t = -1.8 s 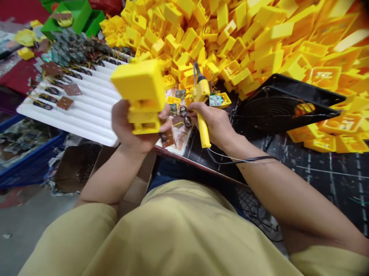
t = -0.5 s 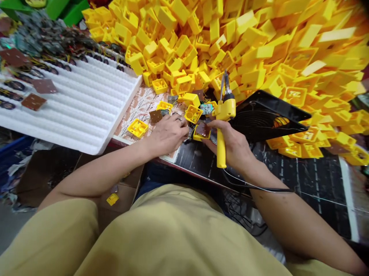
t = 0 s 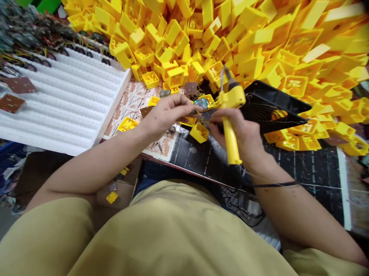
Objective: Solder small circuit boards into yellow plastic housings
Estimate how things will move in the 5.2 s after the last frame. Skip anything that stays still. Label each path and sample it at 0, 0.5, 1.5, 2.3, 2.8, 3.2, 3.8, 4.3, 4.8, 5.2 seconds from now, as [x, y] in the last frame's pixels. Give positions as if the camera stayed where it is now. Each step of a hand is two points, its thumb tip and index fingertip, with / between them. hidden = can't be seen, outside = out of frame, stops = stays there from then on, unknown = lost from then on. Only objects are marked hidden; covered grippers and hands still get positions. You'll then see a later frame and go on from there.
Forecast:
yellow soldering gun: [230, 111] [275, 61] [280, 100] [259, 110] [266, 108] [274, 105] [288, 101] [299, 148] [298, 156] [262, 144]
yellow plastic housing: [199, 133] [208, 122] [198, 136] [193, 135] [191, 150] [189, 165] [196, 144] [183, 149] [193, 144] [185, 153]
yellow plastic housing with wires: [188, 120] [203, 109] [211, 139] [207, 123] [208, 132] [209, 141] [211, 154] [205, 146] [212, 146] [200, 147]
small green circuit board: hidden [227, 100] [219, 127] [217, 131] [218, 134] [219, 136] [221, 141] [232, 153] [234, 158] [216, 150]
small brown circuit board: [199, 115] hidden hidden hidden hidden hidden [203, 121] [194, 123] [191, 121] [193, 124]
left hand: [194, 107]/[194, 114] [191, 126]/[185, 127] [206, 121]/[214, 116] [204, 128]/[210, 130] unknown
right hand: [211, 125]/[213, 115] [229, 102]/[234, 83] [224, 132]/[242, 120] [222, 134]/[241, 119] unknown

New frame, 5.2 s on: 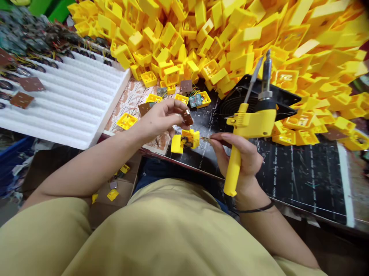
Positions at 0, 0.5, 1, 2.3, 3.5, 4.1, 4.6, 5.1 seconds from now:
yellow soldering gun: [249, 132] [247, 122] [221, 111] [216, 108] [223, 118] [205, 128] [236, 97] [233, 112]
yellow plastic housing: [178, 143] [174, 138] [169, 142] [169, 139] [202, 134] [199, 138] [197, 142] [192, 150]
yellow plastic housing with wires: [192, 138] [193, 138] [190, 123] [183, 123] [182, 129] [182, 129] [193, 125] [179, 121]
small green circuit board: [207, 140] [207, 138] hidden [183, 132] [195, 131] [190, 115] hidden hidden
small brown circuit board: [187, 117] [173, 118] [161, 120] hidden hidden hidden hidden hidden
left hand: [181, 123]/[186, 113] [175, 141]/[179, 130] [175, 142]/[180, 140] [176, 116]/[177, 111] [188, 116]/[175, 112] [186, 119]/[175, 115] [189, 146]/[191, 145] [176, 168]/[183, 171]
right hand: [209, 147]/[219, 139] [209, 141]/[218, 129] [199, 128]/[202, 116] [191, 130]/[197, 113] [189, 142]/[198, 126] [192, 144]/[189, 137] [204, 112]/[214, 97] unknown

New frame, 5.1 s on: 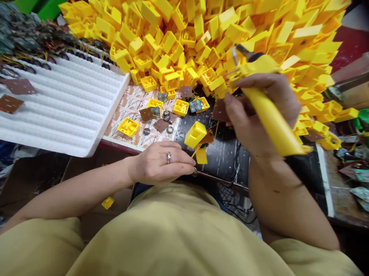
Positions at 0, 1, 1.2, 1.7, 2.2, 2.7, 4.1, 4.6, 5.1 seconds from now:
yellow soldering gun: [238, 119] [231, 136] [231, 145] [239, 153] [217, 147] [243, 153] [227, 145] [264, 161] [251, 192]
yellow plastic housing: [201, 155] [213, 145] [213, 151] [215, 152] [207, 140] [211, 156] [201, 158] [199, 154] [200, 154]
yellow plastic housing with wires: [185, 126] [165, 121] [155, 118] stops
small brown circuit board: hidden [200, 129] [200, 129] [200, 136] [200, 140] [195, 154] hidden hidden hidden
left hand: [187, 173]/[194, 176] [168, 127]/[164, 127] [186, 135]/[187, 131] [194, 140]/[197, 135] [186, 141]/[196, 141] [197, 155]/[196, 150] [193, 150]/[192, 152] [190, 150]/[187, 152] [189, 151]/[186, 153]

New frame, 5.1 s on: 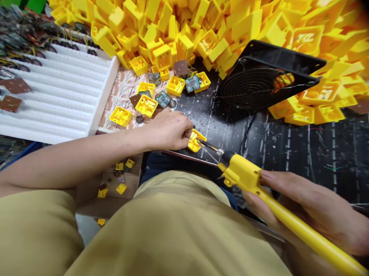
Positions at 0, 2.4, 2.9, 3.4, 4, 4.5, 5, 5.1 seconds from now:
yellow soldering gun: [248, 180] hidden hidden hidden [184, 128] [235, 89] [211, 120] [206, 116]
yellow plastic housing: [196, 140] [195, 141] [115, 177] hidden hidden hidden hidden hidden
yellow plastic housing with wires: [146, 106] [146, 106] [147, 106] [148, 106] [162, 115] [180, 127] [177, 125] [175, 123]
small green circuit board: [163, 99] [163, 99] [164, 100] hidden hidden [190, 125] [184, 139] [180, 136]
left hand: [183, 138]/[182, 140] [190, 151]/[205, 134] [163, 103]/[165, 101] [192, 136]/[190, 139] [156, 132]/[151, 137] [160, 95]/[158, 108] [170, 130]/[165, 129] [169, 128]/[166, 128]

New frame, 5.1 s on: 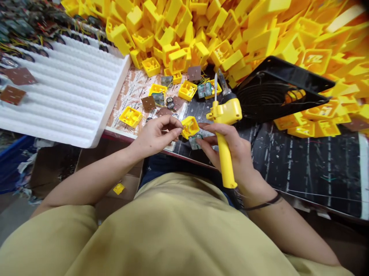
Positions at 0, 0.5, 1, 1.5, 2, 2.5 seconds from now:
yellow soldering gun: [225, 124] [220, 124] [233, 104] [223, 124] [218, 125] [219, 125]
left hand: [186, 133]/[180, 132] [180, 129]/[178, 130] [184, 119]/[182, 120] [182, 120]/[181, 121] stops
right hand: [200, 144]/[205, 131] [200, 140]/[202, 128] [202, 128]/[210, 114] [194, 141]/[204, 129] stops

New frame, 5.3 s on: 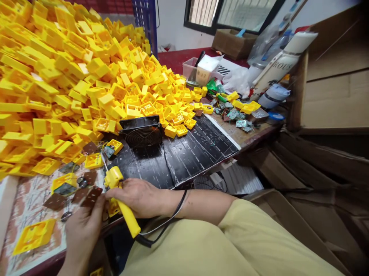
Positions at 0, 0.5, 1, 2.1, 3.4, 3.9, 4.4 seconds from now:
yellow soldering gun: [118, 189] [125, 182] [133, 174] [210, 103] [180, 155] [174, 165] [179, 166]
yellow plastic housing with wires: [112, 207] [115, 200] [119, 192] stops
small green circuit board: [92, 197] [105, 207] [90, 197] hidden hidden hidden hidden
yellow housing with wired brown board: hidden hidden hidden hidden [167, 175] [164, 183] [164, 183]
left hand: [107, 194]/[107, 202] [107, 202]/[109, 200] [110, 200]/[110, 198] [162, 192]/[167, 188] [150, 187]/[150, 180] [146, 194]/[147, 189] [146, 194]/[147, 186]

